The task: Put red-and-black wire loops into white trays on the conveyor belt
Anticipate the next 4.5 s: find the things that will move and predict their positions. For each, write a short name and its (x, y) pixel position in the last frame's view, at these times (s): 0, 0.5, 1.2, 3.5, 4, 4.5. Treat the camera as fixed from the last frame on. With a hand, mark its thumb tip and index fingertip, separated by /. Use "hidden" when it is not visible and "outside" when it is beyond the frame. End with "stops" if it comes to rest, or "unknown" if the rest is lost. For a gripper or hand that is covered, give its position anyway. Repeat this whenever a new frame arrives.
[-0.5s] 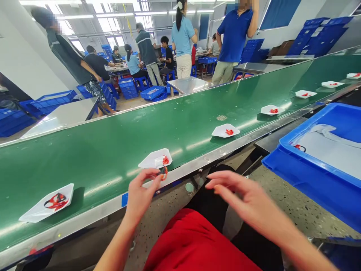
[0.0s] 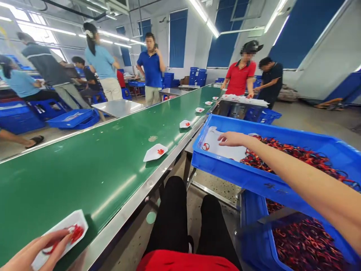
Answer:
red-and-black wire loop: (56, 256) (33, 262) hidden hidden hidden hidden
red-and-black wire loop: (205, 146) (205, 146) (207, 133) (88, 209) (70, 224) (70, 224)
red-and-black wire loop: hidden hidden hidden hidden (220, 139) (168, 185)
red-and-black wire loop: hidden hidden hidden hidden (226, 139) (179, 167)
red-and-black wire loop: hidden hidden hidden hidden (233, 142) (186, 189)
right hand: (219, 143)/(217, 140) (211, 143)/(211, 143) (207, 142)/(202, 134) unknown

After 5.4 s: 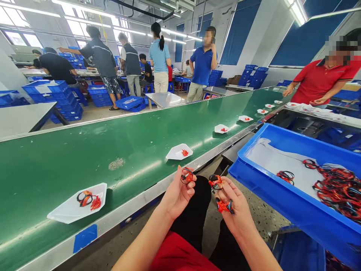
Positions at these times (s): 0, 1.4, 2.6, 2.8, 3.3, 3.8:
red-and-black wire loop: (187, 176) (142, 173) stops
red-and-black wire loop: (215, 182) (209, 186) (193, 174) (192, 172) (190, 167) (189, 147)
red-and-black wire loop: (225, 205) (227, 216) (230, 207) (226, 208) (227, 208) (234, 209)
left hand: (182, 167)/(192, 170) (208, 197)/(206, 178) (189, 173)/(196, 173) (188, 174)/(196, 173) (187, 169)/(190, 166) (191, 147)/(185, 142)
right hand: (224, 182)/(220, 179) (217, 188)/(215, 182) (223, 184)/(220, 178) (220, 185)/(218, 182) (220, 187)/(217, 185) (225, 188)/(221, 186)

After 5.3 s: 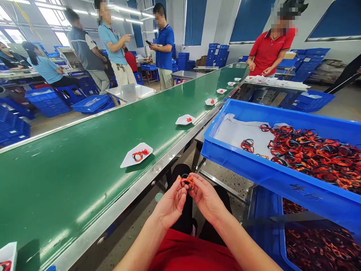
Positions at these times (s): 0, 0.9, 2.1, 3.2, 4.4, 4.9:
red-and-black wire loop: (187, 183) (181, 120) (113, 179) stops
red-and-black wire loop: hidden hidden (244, 117) (181, 157) (171, 165) (171, 174)
red-and-black wire loop: hidden hidden (242, 123) (240, 131) (238, 134) (238, 134)
left hand: (178, 180)/(184, 182) (178, 127)/(177, 127) (235, 127)/(234, 117) (175, 158)/(177, 154) (171, 163)/(171, 165) (170, 165)/(172, 173)
right hand: (193, 177)/(191, 175) (246, 137)/(244, 133) (242, 119)/(234, 119) (237, 128)/(232, 129) (239, 132)/(231, 133) (239, 132)/(231, 133)

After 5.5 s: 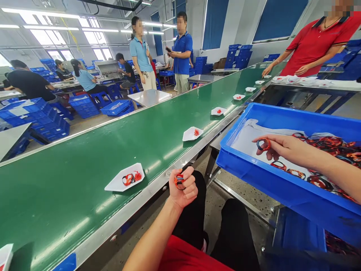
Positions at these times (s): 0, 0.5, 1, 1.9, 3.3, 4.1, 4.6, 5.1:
red-and-black wire loop: (180, 181) (190, 133) (139, 179) stops
red-and-black wire loop: (263, 144) (273, 141) (283, 134) (217, 166) (190, 169) (189, 130) (169, 159) (169, 159)
red-and-black wire loop: hidden hidden hidden hidden hidden (271, 145) (276, 132) (272, 134)
left hand: (182, 170)/(183, 179) (189, 129)/(188, 133) (253, 145)/(247, 124) (217, 172)/(218, 161) (185, 167)/(193, 160) (194, 132)/(191, 128) (237, 138)/(236, 125) (253, 137)/(250, 137)
right hand: (262, 142)/(253, 143) (264, 141)/(254, 143) (263, 137)/(249, 137) (260, 164)/(255, 159) (260, 163)/(255, 163) (264, 147)/(260, 144) (269, 135)/(255, 131) (273, 131)/(256, 128)

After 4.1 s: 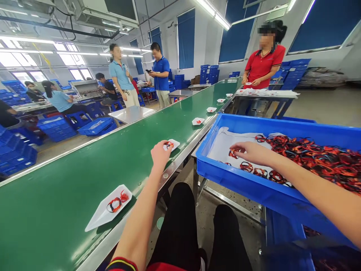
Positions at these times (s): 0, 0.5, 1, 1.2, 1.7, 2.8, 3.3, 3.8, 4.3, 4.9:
red-and-black wire loop: (168, 146) (139, 181) stops
red-and-black wire loop: (234, 152) (232, 141) (226, 145) (196, 155) (185, 168) (181, 161) (175, 137) (164, 149) (127, 189) (127, 189)
red-and-black wire loop: hidden hidden hidden hidden hidden hidden (233, 156) (232, 145) (229, 150) (181, 172)
left hand: (174, 146)/(171, 143) (208, 149)/(205, 137) (217, 148)/(217, 147) (198, 156)/(200, 155) (187, 171)/(189, 168) (184, 160)/(182, 159) (176, 134)/(174, 135) (199, 135)/(199, 133) (228, 157)/(230, 159) (175, 175)/(175, 176)
right hand: (233, 153)/(231, 150) (231, 143)/(222, 140) (232, 140)/(222, 138) (227, 155)/(223, 153) (230, 169)/(225, 167) (230, 165)/(228, 166) (232, 155)/(232, 158) (228, 146)/(228, 152) (224, 149)/(222, 153) (226, 167)/(216, 161)

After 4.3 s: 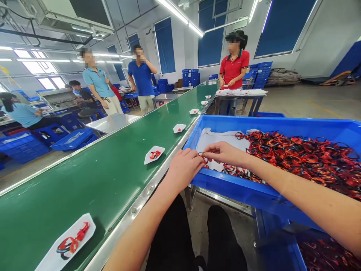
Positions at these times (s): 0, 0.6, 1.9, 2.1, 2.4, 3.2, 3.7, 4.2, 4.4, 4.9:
red-and-black wire loop: (203, 159) (161, 185) (152, 190) (152, 191) (152, 192) (150, 154) (150, 155) stops
red-and-black wire loop: hidden hidden hidden hidden hidden hidden (209, 162) (205, 160) (196, 153) (163, 173)
left hand: (206, 163)/(209, 165) (156, 189)/(156, 191) (150, 192)/(152, 193) (150, 193)/(152, 193) (149, 193)/(152, 195) (154, 155)/(155, 157) (159, 148)/(159, 150) (206, 163)/(210, 159) (196, 159)/(196, 159) (161, 178)/(161, 176)
right hand: (203, 154)/(202, 158) (208, 171)/(200, 166) (206, 170)/(205, 171) (206, 170)/(205, 171) (206, 170)/(206, 171) (208, 168)/(207, 170) (206, 158)/(204, 160) (202, 155)/(201, 159) (204, 144)/(199, 153) (215, 177)/(211, 177)

